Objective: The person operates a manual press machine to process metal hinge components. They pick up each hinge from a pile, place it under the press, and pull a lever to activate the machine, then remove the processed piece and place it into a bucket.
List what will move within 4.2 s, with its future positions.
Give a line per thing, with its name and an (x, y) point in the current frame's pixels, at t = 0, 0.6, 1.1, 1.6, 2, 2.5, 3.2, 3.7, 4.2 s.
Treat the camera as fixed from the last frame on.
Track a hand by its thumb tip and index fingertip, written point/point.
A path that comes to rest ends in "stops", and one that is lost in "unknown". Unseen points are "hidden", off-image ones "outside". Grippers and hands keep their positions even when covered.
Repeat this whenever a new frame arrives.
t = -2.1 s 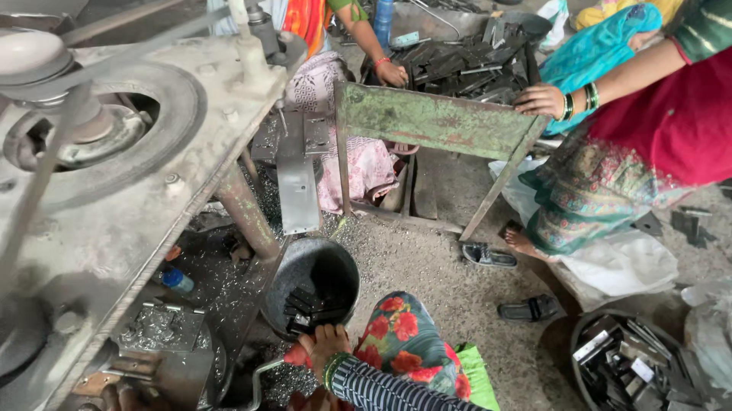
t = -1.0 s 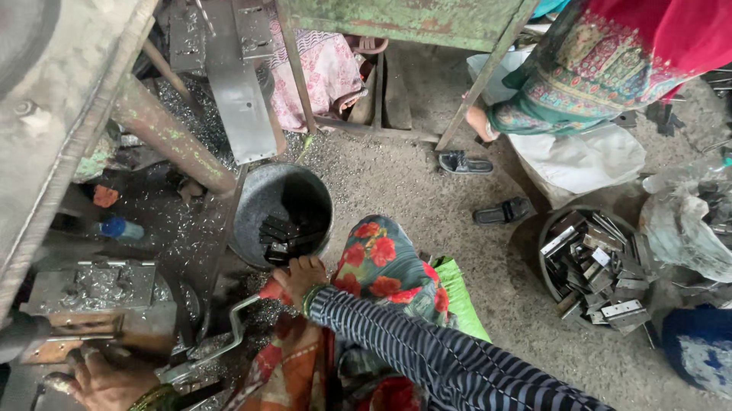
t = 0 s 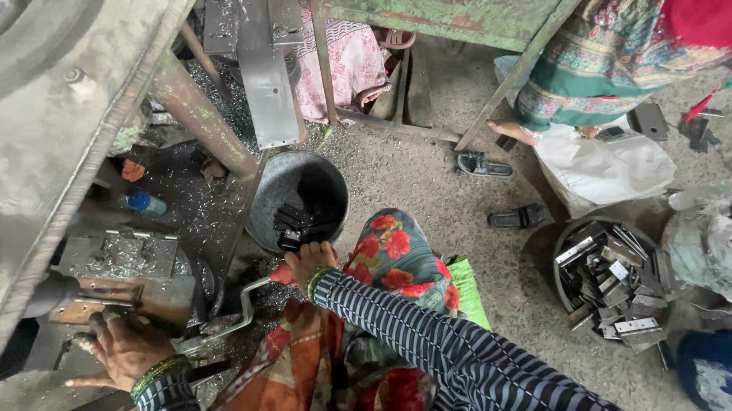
metal lever with red grip: (261, 282) (261, 283) (262, 281) (269, 265) (261, 259) (267, 260) (261, 261) (269, 266) (268, 261)
steel hinge: (105, 306) (108, 306) (112, 301) (109, 288) (106, 288) (108, 286) (96, 286) (107, 293) hidden
left hand: (133, 317)/(117, 315) (127, 313)/(112, 312) (142, 308)/(115, 302) (156, 300)/(135, 288) (166, 295)/(141, 287) (154, 297)/(135, 283) (146, 301)/(121, 285) (162, 306)/(139, 287) (176, 340)/(152, 338)
right hand: (294, 279)/(292, 259) (300, 273)/(293, 257) (306, 269)/(297, 256) (313, 259)/(295, 236) (309, 250)/(293, 228) (315, 253)/(297, 231) (311, 255)/(294, 230) (319, 265)/(296, 238) (319, 259)/(294, 235)

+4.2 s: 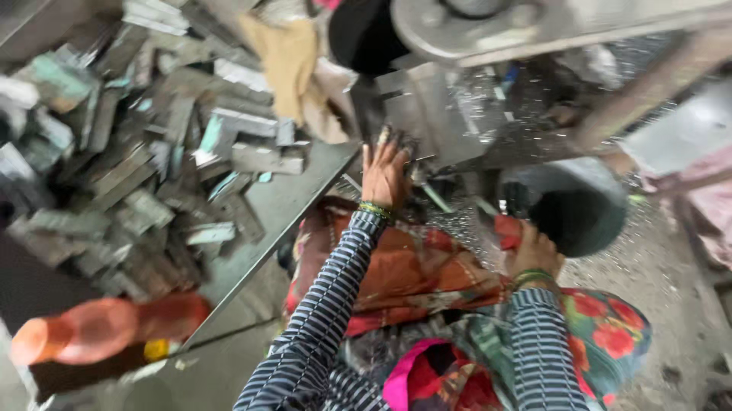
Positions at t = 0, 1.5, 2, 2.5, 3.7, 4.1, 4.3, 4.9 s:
metal lever with red grip: (486, 208) (486, 202) (487, 202) (490, 203) (473, 208) (471, 200) (470, 206) (470, 209)
steel hinge: (242, 217) (261, 191) (355, 149) (449, 131) (442, 139) (439, 136) stops
left hand: (412, 170)/(407, 152) (256, 205)/(249, 187) (359, 164)/(349, 150) (462, 164)/(443, 138) (452, 161)/(422, 130) (452, 150)/(421, 127) stops
right hand: (510, 255)/(526, 221) (509, 248)/(526, 223) (513, 248)/(528, 218) (513, 246)/(532, 214) (501, 245)/(509, 229) (497, 232)/(507, 218) (499, 240)/(507, 226) (491, 243)/(502, 228)

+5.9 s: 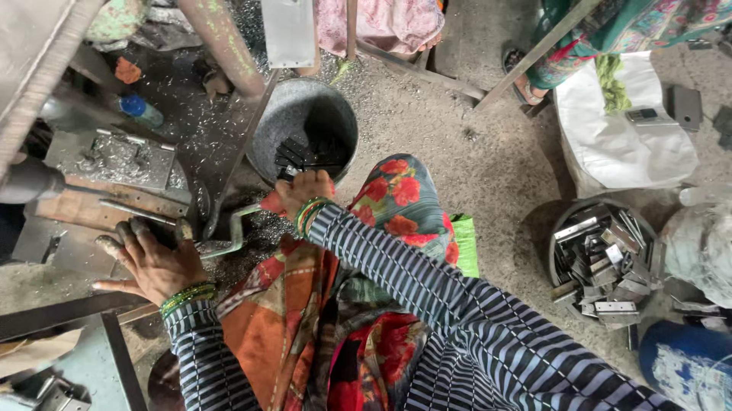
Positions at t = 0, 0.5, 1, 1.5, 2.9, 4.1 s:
metal lever with red grip: (247, 210) (257, 212) (261, 211) (267, 197) (268, 195) (272, 193)
steel hinge: (140, 217) (140, 217) (141, 218) (116, 199) (124, 196) (105, 189)
left hand: (181, 224)/(136, 223) (181, 219)/(132, 223) (190, 228)/(133, 222) (180, 204)/(127, 205) (179, 206)/(133, 203) (154, 193)/(112, 191)
right hand: (295, 209)/(290, 190) (301, 202)/(295, 191) (307, 208)/(298, 191) (315, 201)/(299, 174) (317, 201)/(296, 169) (320, 197)/(300, 169)

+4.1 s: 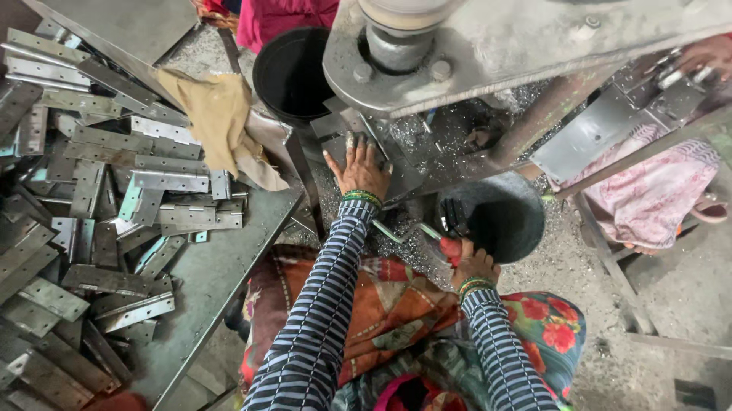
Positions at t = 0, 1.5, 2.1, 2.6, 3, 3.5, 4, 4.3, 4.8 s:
metal lever with red grip: (431, 232) (428, 221) (424, 224) (428, 222) (430, 212) (432, 219) stops
steel hinge: (369, 139) (369, 147) (396, 165) (386, 179) (382, 163) (377, 158) (373, 149) (368, 136) (361, 125)
left hand: (387, 166)/(370, 143) (389, 179)/(367, 151) (391, 176)/(383, 157) (415, 215)/(394, 181) (408, 191)/(380, 160) (399, 188)/(377, 163) (398, 176)/(376, 157) (390, 159)/(371, 140) (382, 152)/(360, 130)
right hand: (459, 269)/(467, 238) (461, 259)/(470, 229) (453, 264)/(463, 235) (455, 264)/(467, 235) (465, 246)/(479, 223) (464, 254)/(476, 230) (460, 260)/(472, 235) (457, 263)/(467, 230) (460, 261)/(474, 233)

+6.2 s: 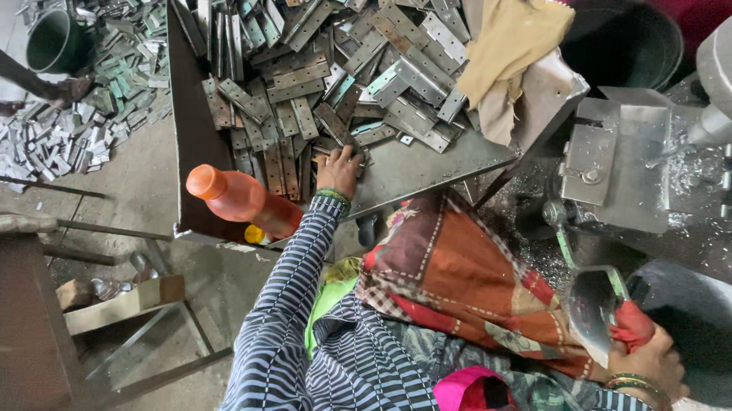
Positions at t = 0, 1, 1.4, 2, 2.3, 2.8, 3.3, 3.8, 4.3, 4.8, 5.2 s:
metal lever with red grip: (614, 281) (615, 283) (622, 281) (621, 287) (614, 287) (610, 288) (610, 289) (615, 287) (606, 280) stops
shiny steel hinge: (341, 158) (630, 193) (642, 187) (641, 169) (638, 168) (640, 164) (643, 152) (641, 137) (653, 164) (619, 217) (630, 187)
left hand: (350, 170)/(356, 161) (584, 238)/(610, 223) (642, 236)/(630, 191) (627, 208)/(621, 183) (618, 211)/(619, 185) (623, 219)/(616, 189) (618, 188)/(628, 164) (612, 166)/(624, 147) (604, 191)/(618, 151) (584, 208)/(594, 202) (629, 216)/(614, 197)
right hand: (619, 338)/(656, 321) (615, 342)/(660, 326) (631, 346)/(672, 331) (627, 350)/(671, 331) (618, 350)/(662, 329) (595, 345)/(649, 328) (608, 347)/(653, 324) (621, 347)/(664, 332) (604, 345)/(643, 328) (589, 339)/(632, 324) (598, 336)/(638, 323)

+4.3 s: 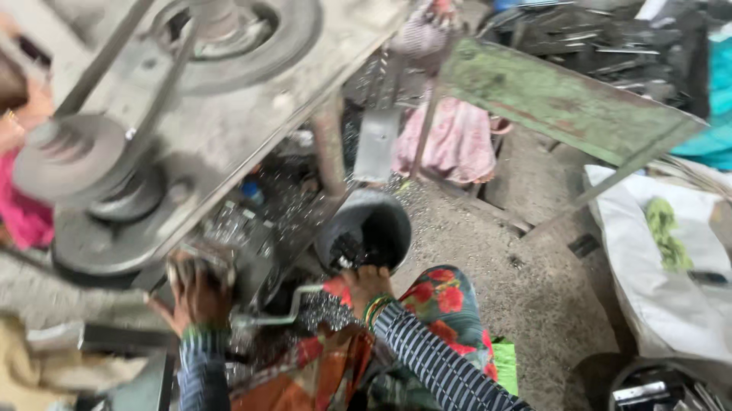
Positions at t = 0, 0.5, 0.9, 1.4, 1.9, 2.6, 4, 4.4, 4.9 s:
metal lever with red grip: (309, 289) (308, 291) (309, 290) (305, 286) (314, 290) (315, 281) (321, 281) (320, 280) (315, 275)
shiny steel hinge: (204, 256) (232, 293) (211, 277) (205, 277) (213, 278) (230, 272) (215, 260) (217, 260) (210, 252)
left hand: (230, 276)/(198, 257) (238, 296)/(235, 287) (257, 264)/(239, 268) (258, 279)/(216, 272) (253, 281)/(226, 270) (282, 277)/(239, 275) (255, 269)/(227, 265) (254, 275)/(227, 267) (243, 268)/(219, 257)
right hand: (358, 304)/(348, 275) (355, 309)/(347, 277) (353, 303)/(345, 275) (343, 298)/(347, 275) (355, 295)/(354, 279) (353, 292)/(352, 264) (365, 298)/(357, 269) (365, 292)/(350, 262) (359, 283)/(353, 257)

